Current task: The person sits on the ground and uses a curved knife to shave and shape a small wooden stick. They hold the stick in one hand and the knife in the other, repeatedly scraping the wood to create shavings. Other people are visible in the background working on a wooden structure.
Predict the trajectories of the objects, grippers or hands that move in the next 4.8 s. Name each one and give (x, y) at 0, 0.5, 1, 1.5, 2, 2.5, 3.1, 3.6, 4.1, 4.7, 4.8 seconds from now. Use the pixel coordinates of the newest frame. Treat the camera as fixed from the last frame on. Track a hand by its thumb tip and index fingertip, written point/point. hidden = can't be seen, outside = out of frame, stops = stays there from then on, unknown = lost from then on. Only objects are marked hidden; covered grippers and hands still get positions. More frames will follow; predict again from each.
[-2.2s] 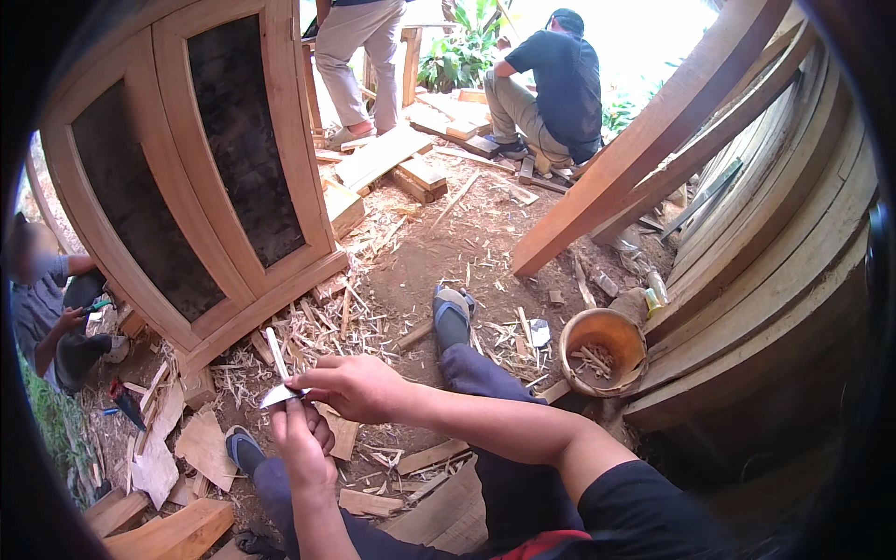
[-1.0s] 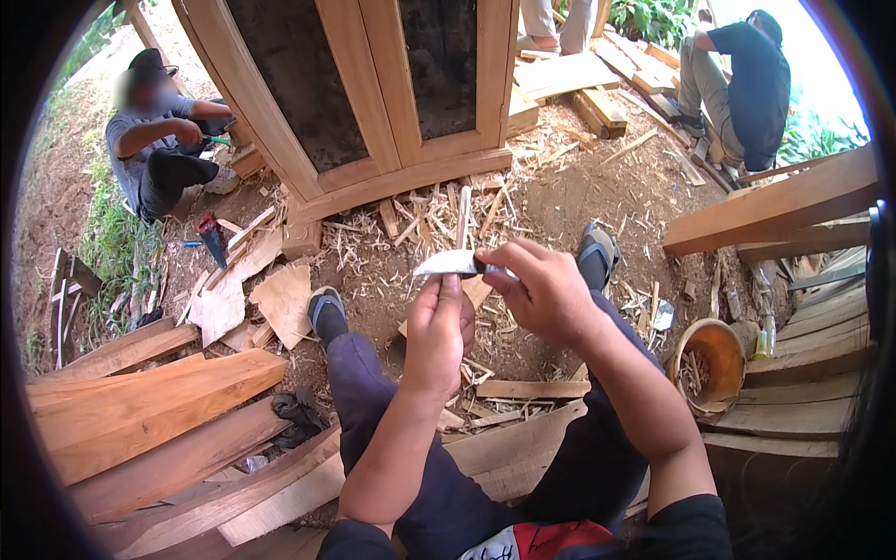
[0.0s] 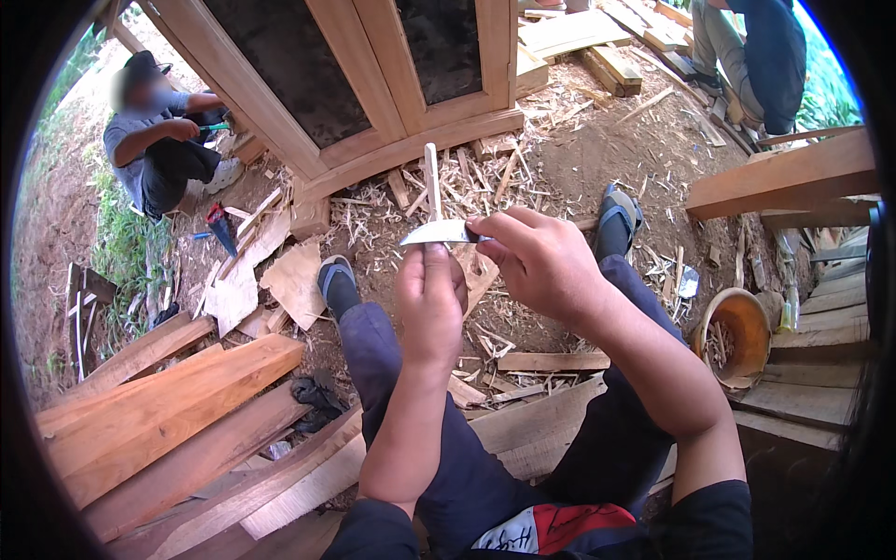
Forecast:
curved carving knife: (462, 231) (558, 120) (455, 256) (462, 222) (461, 230) (452, 210) (495, 194) (450, 232) (504, 146) (447, 242) (451, 229)
thin pale wooden stick: (435, 202) (487, 220) (411, 222) (423, 231) (407, 222) (427, 227) (426, 213) (423, 212) (489, 224) (422, 212) (425, 208)
left hand: (434, 240)/(450, 244) (477, 273)/(498, 277) (405, 266)/(424, 261) (429, 273)/(453, 278) (410, 258)/(425, 257) (428, 258)/(447, 263) (418, 250)/(444, 252) (427, 252)/(447, 262) (469, 265)/(485, 260) (419, 243)/(440, 247) (421, 244)/(444, 246)
right hand: (488, 249)/(481, 231) (561, 141)/(561, 127) (477, 275)/(473, 259) (483, 239)/(480, 223) (487, 244)/(482, 226) (473, 231)/(470, 216) (512, 209)/(507, 196) (474, 251)/(470, 234) (512, 174)/(510, 163) (475, 253)/(468, 238) (475, 242)/(471, 227)

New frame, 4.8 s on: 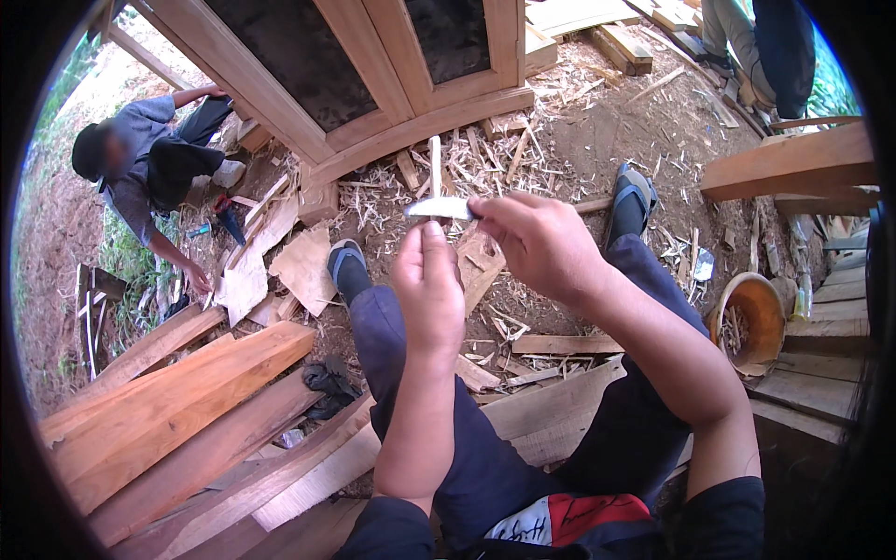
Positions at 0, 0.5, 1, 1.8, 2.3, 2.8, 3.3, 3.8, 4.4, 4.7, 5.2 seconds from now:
curved carving knife: (463, 209) (473, 201) (466, 232) (544, 142) (480, 185) (427, 244) (430, 221) (421, 233) (437, 229) (442, 218) (540, 122)
thin pale wooden stick: (435, 188) (448, 190) (448, 194) (495, 203) (391, 203) (388, 210) (395, 191) (402, 197) (428, 194) (432, 189) (473, 202)
left hand: (432, 226)/(457, 226) (451, 234)/(463, 226) (443, 235)/(458, 233) (478, 242)/(494, 236) (388, 242)/(410, 240) (387, 248)/(406, 236) (396, 236)/(419, 228) (407, 240)/(420, 236) (436, 233)/(443, 229) (440, 227)/(451, 224) (470, 244)/(491, 247)
right hand: (489, 222)/(485, 207) (502, 211)/(496, 196) (488, 250)/(481, 233) (548, 163)/(546, 154) (490, 207)/(488, 188) (460, 260)/(433, 237) (480, 245)/(438, 214) (475, 245)/(432, 220) (480, 243)/(441, 221) (479, 229)/(450, 209) (550, 146)/(539, 124)

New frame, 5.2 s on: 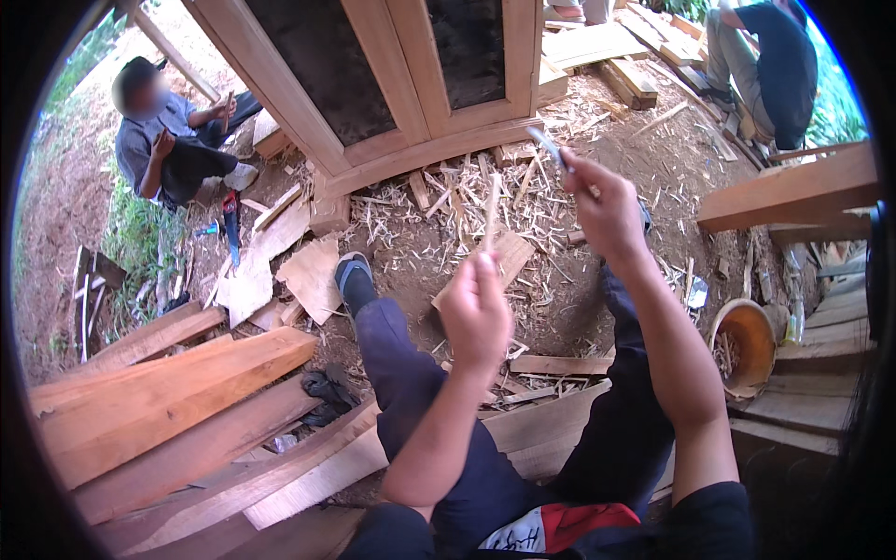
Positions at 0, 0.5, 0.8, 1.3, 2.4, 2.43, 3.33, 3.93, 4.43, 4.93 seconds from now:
curved carving knife: (554, 153) (489, 223) (497, 206) (547, 151) (520, 147) (525, 142) (519, 157) (457, 238) (510, 135) (387, 265)
thin pale wooden stick: (491, 221) (460, 207) (471, 221) (461, 215) (528, 236) (535, 238) (501, 229) (444, 216) (500, 225) (356, 243)
left hand: (486, 259)/(504, 263) (458, 244)/(480, 247) (473, 253)/(491, 256) (459, 245)/(479, 250) (499, 271)/(513, 266) (503, 271)/(518, 266) (486, 265)/(496, 262) (443, 241)/(459, 250) (483, 260)/(502, 267) (352, 281)/(376, 290)
right hand: (562, 175)/(553, 155) (518, 237)/(501, 217) (524, 226)/(508, 201) (569, 175)/(554, 155) (533, 176)/(522, 154) (541, 167)/(531, 146) (541, 185)/(525, 162) (487, 245)/(464, 230) (523, 163)/(509, 143) (430, 274)/(402, 247)

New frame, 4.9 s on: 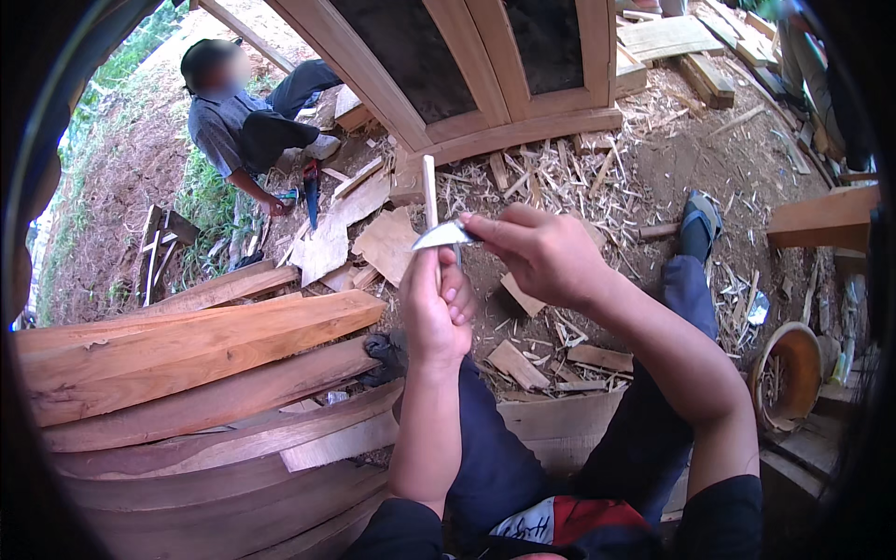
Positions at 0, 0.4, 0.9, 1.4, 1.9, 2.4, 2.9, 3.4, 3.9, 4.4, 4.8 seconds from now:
curved carving knife: (458, 232) (480, 258) (538, 162) (509, 228) (507, 211) (570, 128) (483, 234) (510, 201) (516, 240) (502, 249) (507, 245)
thin pale wooden stick: (431, 210) (478, 224) (531, 211) (496, 206) (500, 215) (487, 227) (469, 218) (496, 224) (476, 227) (492, 224) (500, 225)
left hand: (424, 245)/(445, 256) (466, 257)/(485, 275) (518, 247)/(535, 269) (484, 238)/(495, 252) (486, 244)/(502, 266) (471, 257)/(497, 281) (460, 248)/(484, 276) (484, 246)/(503, 277) (461, 251)/(481, 281) (478, 257)/(485, 294) (486, 255)/(496, 292)
right hand: (498, 246)/(473, 217) (524, 277)/(490, 244) (576, 185)/(564, 161) (544, 244)/(519, 215) (539, 230)/(524, 210) (577, 161)/(572, 146) (523, 257)/(500, 231) (537, 216)/(520, 198) (546, 258)/(534, 235) (541, 264)/(519, 239) (539, 258)/(520, 237)

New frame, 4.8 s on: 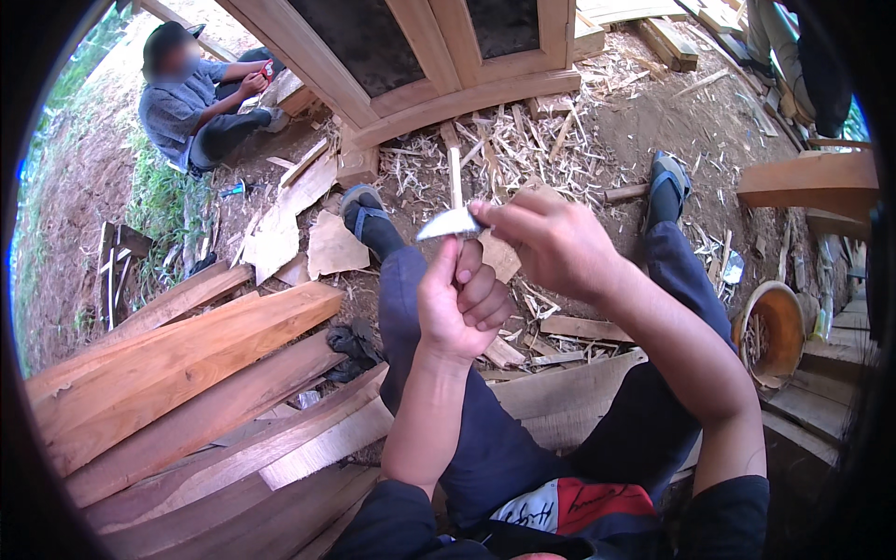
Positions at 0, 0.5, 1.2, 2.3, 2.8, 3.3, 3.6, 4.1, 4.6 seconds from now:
curved carving knife: (466, 220) (467, 246) (473, 227) (479, 208) (493, 189) (507, 179) (500, 186) (505, 202) (497, 201)
thin pale wooden stick: (456, 197) (459, 204) (463, 202) (461, 202) (468, 205) (469, 209) (475, 205) (493, 208) (488, 213)
left hand: (443, 233)/(458, 275) (447, 235)/(462, 275) (446, 238)/(462, 281) (441, 237)/(457, 279) (451, 235)/(463, 274) (451, 238)/(466, 282) (462, 233)/(476, 276) (474, 236)/(486, 276) (472, 239)/(489, 278)
right hand: (505, 232)/(481, 209) (508, 244)/(484, 221) (517, 236)/(491, 215) (517, 236)/(496, 208) (516, 225)/(499, 199) (535, 209)/(514, 188) (534, 211)/(512, 186) (540, 222)/(515, 200) (529, 229)/(508, 206)

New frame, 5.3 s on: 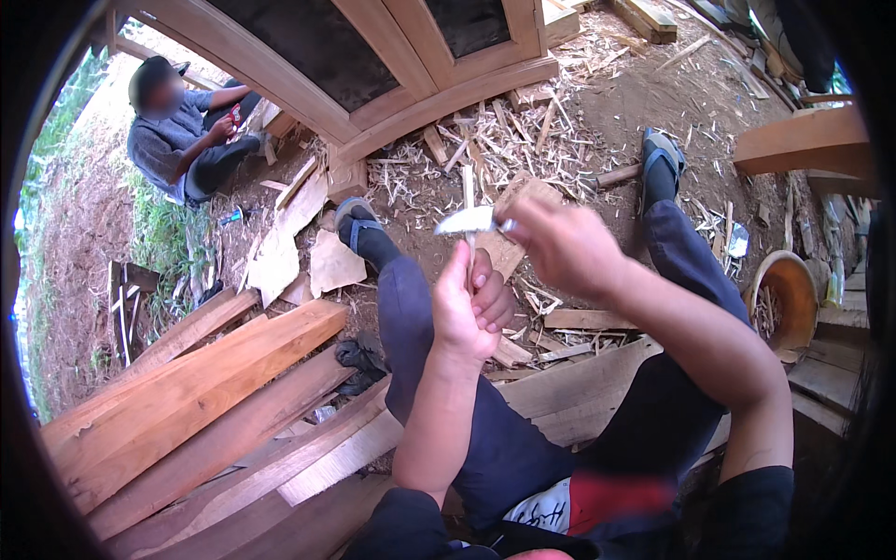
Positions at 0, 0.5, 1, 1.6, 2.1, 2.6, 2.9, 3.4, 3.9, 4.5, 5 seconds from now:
curved carving knife: (487, 220) (474, 216) (474, 209) (459, 230) (463, 212) (467, 226) (469, 216) (497, 189) (492, 162) (452, 140) (473, 135)
thin pale wooden stick: (469, 214) (456, 207) (463, 212) (458, 211) (456, 219) (454, 212) (459, 222) (434, 225) (413, 252) (411, 172) (413, 157)
left hand: (454, 243)/(475, 280) (445, 242)/(462, 282) (450, 243)/(463, 283) (449, 243)/(460, 281) (446, 238)/(454, 279) (441, 243)/(455, 281) (446, 247)/(456, 290) (424, 248)/(454, 264) (402, 265)/(429, 281) (399, 183)/(421, 191) (400, 182)/(428, 182)
right hand: (515, 232)/(510, 218) (504, 240)/(494, 227) (507, 235)/(496, 221) (503, 250)/(488, 236) (497, 219)/(484, 205) (498, 237)/(488, 222) (501, 228)/(491, 216) (522, 204)/(515, 190) (516, 182)/(514, 162) (470, 156)/(471, 142) (489, 147)/(496, 122)

